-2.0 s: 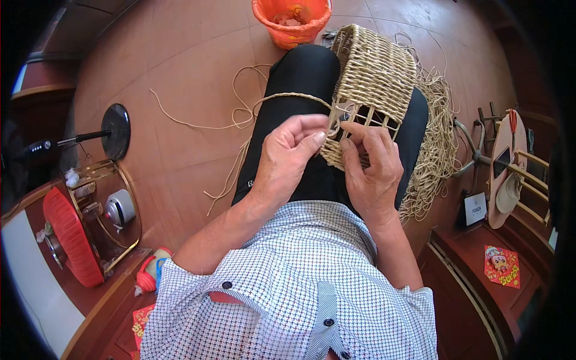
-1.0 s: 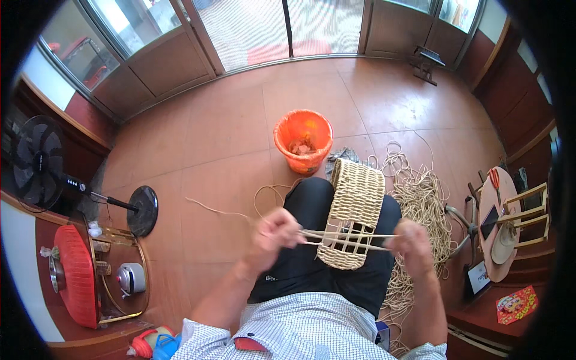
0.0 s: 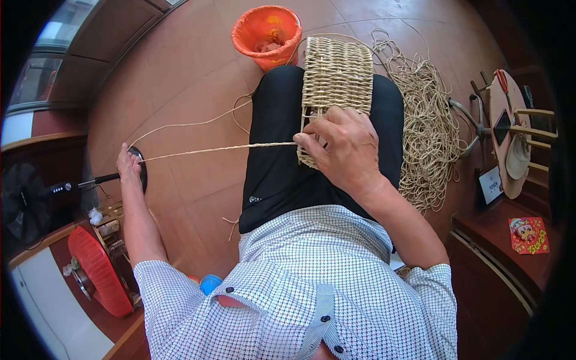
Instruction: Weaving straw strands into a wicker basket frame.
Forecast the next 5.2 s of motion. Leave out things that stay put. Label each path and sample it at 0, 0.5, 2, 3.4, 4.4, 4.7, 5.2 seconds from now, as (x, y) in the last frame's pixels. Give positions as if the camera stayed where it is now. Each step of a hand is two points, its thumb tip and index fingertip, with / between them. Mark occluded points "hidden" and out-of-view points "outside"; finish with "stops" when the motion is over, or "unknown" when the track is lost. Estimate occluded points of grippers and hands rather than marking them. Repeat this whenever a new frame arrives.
long twisted straw strand: (171, 156) (234, 126) (371, 116) (326, 76) (318, 103) (315, 105) (352, 134)
left hand: (123, 140)/(127, 146) (172, 111)/(170, 106) (315, 143)/(316, 136) (330, 157)/(325, 146) (348, 170)/(355, 146) (347, 171)/(354, 147) (352, 169)/(360, 144)
right hand: (301, 138)/(313, 137) (301, 140)/(315, 145) (396, 134)/(407, 132) (341, 140)/(340, 89) (371, 135)/(378, 108) (363, 139)/(368, 102) (383, 142)/(377, 121)

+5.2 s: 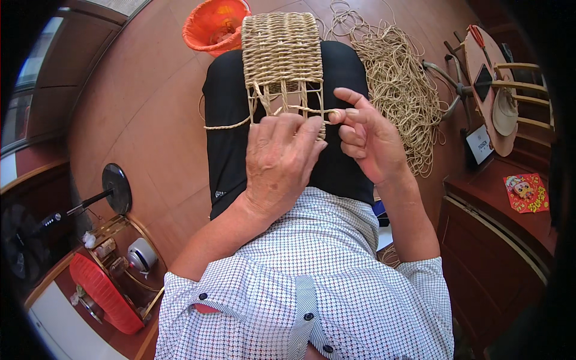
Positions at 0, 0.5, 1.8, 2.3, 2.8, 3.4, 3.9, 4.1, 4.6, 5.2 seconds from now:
long twisted straw strand: (311, 110) (374, 115) (441, 142) (429, 150) (363, 108) (353, 82) (361, 93) (403, 110) (400, 113) (346, 88)
left hand: (317, 147)/(320, 119) (338, 126)/(332, 128) (336, 132)/(335, 129) (336, 130)/(334, 128) (314, 118)/(308, 118) (310, 127)/(310, 121) (336, 125)/(333, 115) (339, 120)/(333, 116) (315, 118)/(308, 118) (306, 110)/(300, 109)
right hand: (346, 112)/(338, 91) (417, 119)/(419, 105) (515, 171)/(514, 173) (529, 183)/(522, 179) (408, 135)/(397, 124) (323, 113)/(314, 79) (393, 95)/(385, 79) (457, 118)/(457, 110) (494, 166)/(495, 163) (321, 135)/(317, 109)

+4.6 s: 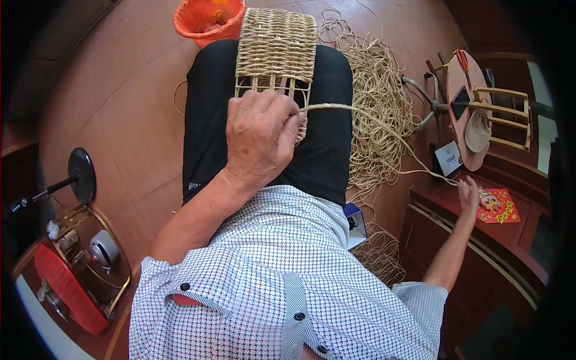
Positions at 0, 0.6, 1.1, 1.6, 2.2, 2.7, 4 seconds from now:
long twisted straw strand: (378, 122) (332, 91) (329, 88) (307, 96) (307, 102) (313, 105) (144, 133)
left hand: (297, 116)/(290, 116) (289, 108)/(283, 106) (293, 108)/(295, 70) (245, 108)/(252, 81) (250, 74)/(251, 52) (255, 108)/(243, 59) (74, 141)/(78, 147)
right hand: (469, 180)/(470, 178) (300, 134)/(300, 109) (296, 133)/(295, 117) (295, 132)/(284, 109) (260, 151)/(262, 111) (263, 149)/(264, 114) (230, 122)/(244, 125)

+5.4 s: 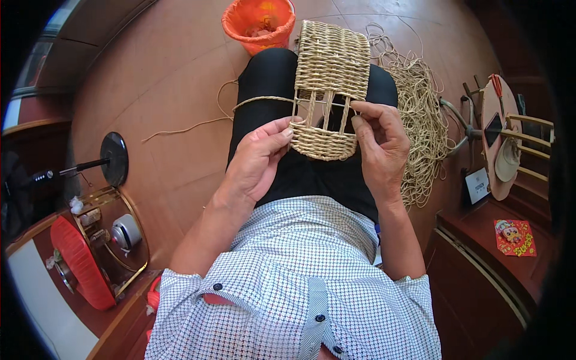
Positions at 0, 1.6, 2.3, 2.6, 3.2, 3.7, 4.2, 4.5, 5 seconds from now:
long twisted straw strand: (254, 99) (438, 116) (324, 59) (323, 60) (362, 113) (391, 86) (365, 83) (349, 73) (341, 60)
left hand: (288, 127)/(299, 118) (287, 110)/(288, 108) (288, 114)/(304, 113) (289, 114)/(303, 115) (310, 124)/(314, 117) (315, 122)/(317, 117) (317, 122)/(318, 116) (322, 138)/(317, 128) (317, 146)/(314, 132)

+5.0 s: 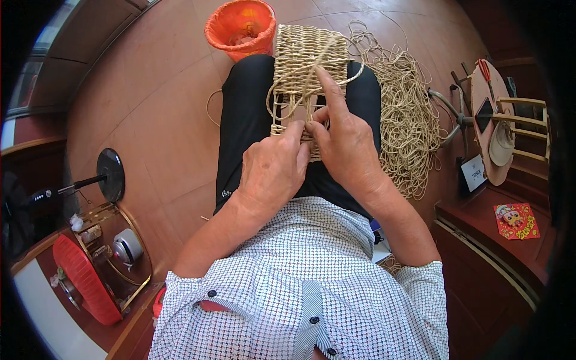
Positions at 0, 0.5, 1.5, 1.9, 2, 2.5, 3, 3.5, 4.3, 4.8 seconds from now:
woven wicker basket: (309, 90) (308, 89) (303, 86) (305, 86) (304, 87) (312, 87) (307, 87) (302, 84) (302, 83) (297, 82)
long twisted straw strand: (320, 61) (338, 108) (310, 107) (347, 121) (358, 118) (403, 134) (391, 129) (359, 111) (363, 135) (363, 110)
left hand: (303, 149)/(299, 135) (314, 152)/(328, 127) (317, 143)/(328, 132) (319, 145)/(329, 133) (332, 144)/(340, 129) (347, 133)/(346, 134) (341, 125)/(337, 124) (314, 124)/(306, 123) (318, 135)/(340, 113) (319, 142)/(344, 104)
right hand: (316, 122)/(324, 67) (353, 117)/(358, 105) (337, 124)/(342, 92) (368, 120)/(367, 107) (382, 119)/(378, 108) (438, 139)/(445, 138) (495, 197)/(492, 196) (335, 130)/(339, 122) (322, 127)/(327, 103) (331, 126)/(325, 105)

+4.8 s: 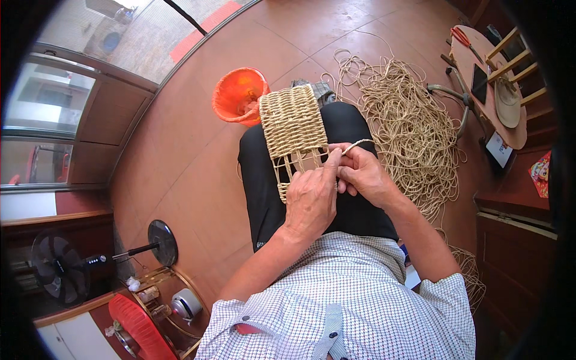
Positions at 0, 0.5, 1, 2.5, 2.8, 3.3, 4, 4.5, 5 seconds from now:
woven wicker basket: (294, 140) (295, 142) (301, 144) (301, 143) (302, 142) (303, 143) (303, 142) stops
long twisted straw strand: (358, 143) (345, 137) (421, 137) (350, 141) (346, 143) (320, 156) (323, 158) (336, 160) (336, 159)
left hand: (328, 185)/(336, 146) (318, 175)/(319, 152) (355, 168)/(356, 159) (314, 167)/(310, 133) (323, 168)/(303, 131) (270, 171)/(270, 153) (296, 174)/(271, 140) (302, 179)/(281, 147) (282, 174)/(278, 161)
right hand: (335, 167)/(327, 149) (357, 156)/(352, 141) (488, 119)/(493, 120) (333, 185)/(329, 170) (335, 183)/(330, 171) (322, 192)/(307, 174) (310, 202)/(305, 175) (316, 199)/(308, 177) (315, 196)/(307, 176)

